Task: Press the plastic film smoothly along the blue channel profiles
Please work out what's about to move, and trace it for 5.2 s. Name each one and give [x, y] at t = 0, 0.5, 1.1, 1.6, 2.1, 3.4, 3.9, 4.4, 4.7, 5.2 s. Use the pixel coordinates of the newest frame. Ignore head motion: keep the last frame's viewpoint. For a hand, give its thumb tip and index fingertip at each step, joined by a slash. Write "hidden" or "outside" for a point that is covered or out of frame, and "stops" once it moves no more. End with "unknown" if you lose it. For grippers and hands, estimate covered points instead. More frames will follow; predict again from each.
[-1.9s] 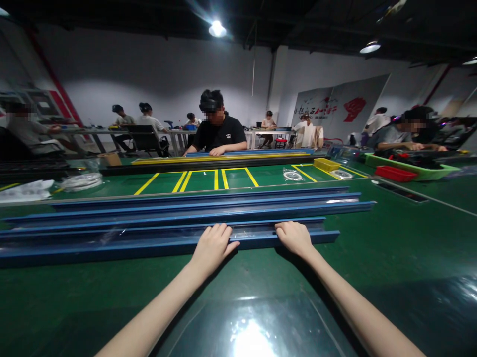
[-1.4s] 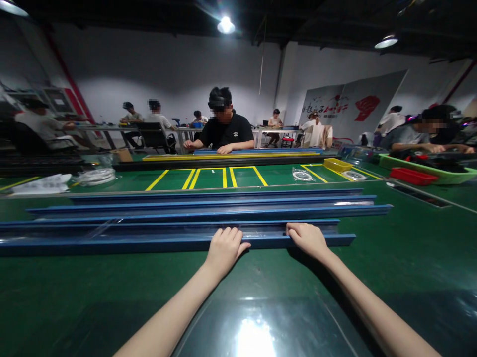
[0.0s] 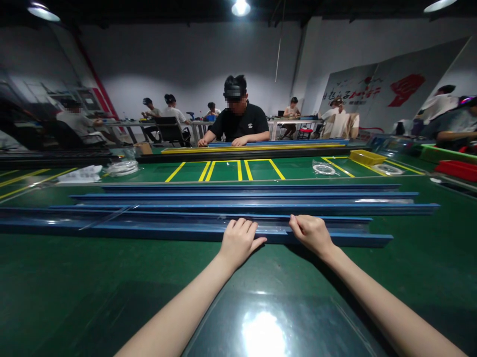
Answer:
long blue channel profile with clear film: [188, 228] [196, 227] [199, 226] stops
right hand: [292, 218]/[297, 232] [299, 216]/[304, 231] [298, 216]/[303, 231] [297, 216]/[302, 231] [293, 219]/[299, 231] [291, 220]/[297, 233] [291, 220]/[297, 233] [291, 220]/[296, 233] [291, 220]/[296, 233] [282, 220]/[286, 230]

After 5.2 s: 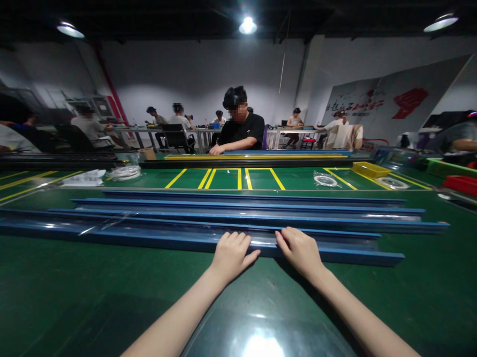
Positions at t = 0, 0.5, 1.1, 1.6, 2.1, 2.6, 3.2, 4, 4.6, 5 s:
long blue channel profile with clear film: [196, 238] [199, 238] [204, 239] stops
right hand: [278, 234]/[283, 244] [290, 230]/[296, 243] [304, 230]/[309, 244] [285, 233]/[289, 243] [285, 234]/[289, 244] [285, 234]/[289, 244] [284, 233]/[290, 245] [282, 235]/[284, 242] [282, 235]/[285, 242] [280, 236]/[273, 233]

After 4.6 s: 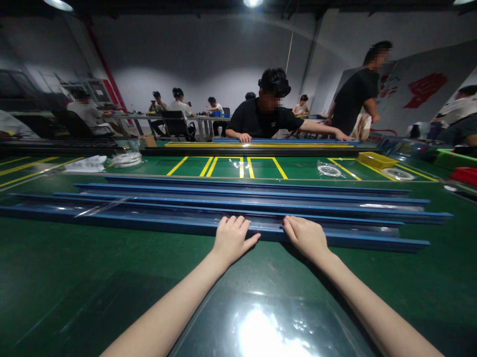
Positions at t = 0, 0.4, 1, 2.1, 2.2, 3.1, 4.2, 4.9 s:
long blue channel profile with clear film: [209, 225] [209, 224] [209, 224] [208, 225] [208, 225] [222, 224] [227, 225] [228, 225]
right hand: [284, 222]/[286, 228] [282, 222]/[274, 220] [280, 226]/[270, 223] [277, 221]/[284, 229] [278, 220]/[285, 229] [315, 215]/[318, 227] [291, 220]/[295, 231] [291, 220]/[295, 231]

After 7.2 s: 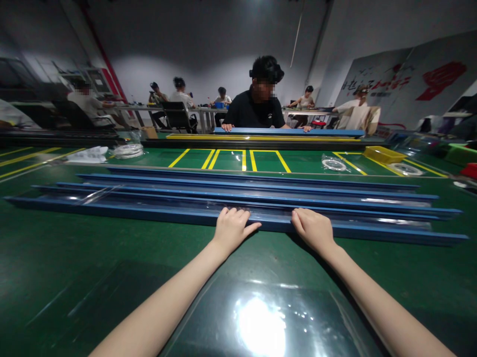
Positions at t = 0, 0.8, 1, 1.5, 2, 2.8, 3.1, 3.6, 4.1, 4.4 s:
long blue channel profile with clear film: [233, 217] [234, 217] [244, 218] [250, 222] stops
left hand: [260, 224]/[247, 221] [259, 225]/[248, 220] [259, 226]/[250, 220] [261, 228]/[256, 212] [261, 229]/[251, 224] stops
right hand: [293, 213]/[296, 221] [287, 209]/[292, 220] [289, 209]/[294, 220] [318, 211]/[323, 224] [307, 215]/[315, 226] [302, 214]/[306, 225] stops

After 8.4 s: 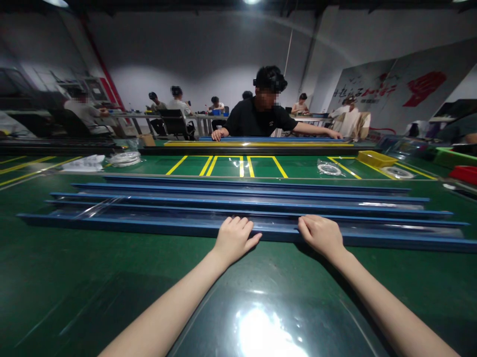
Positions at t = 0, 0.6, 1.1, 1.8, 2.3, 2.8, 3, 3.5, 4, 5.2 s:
long blue channel profile with clear film: [250, 229] [254, 228] [257, 227] [260, 229] [274, 228] stops
left hand: [260, 234]/[249, 232] [259, 234]/[249, 231] [251, 232]/[252, 225] [254, 236]/[262, 224] [261, 236]/[256, 221] [261, 236]/[249, 230] stops
right hand: [299, 220]/[304, 231] [297, 219]/[304, 233] [270, 216]/[275, 227] [273, 216]/[277, 225] [306, 215]/[311, 226] [308, 216]/[311, 228] [306, 216]/[309, 228] stops

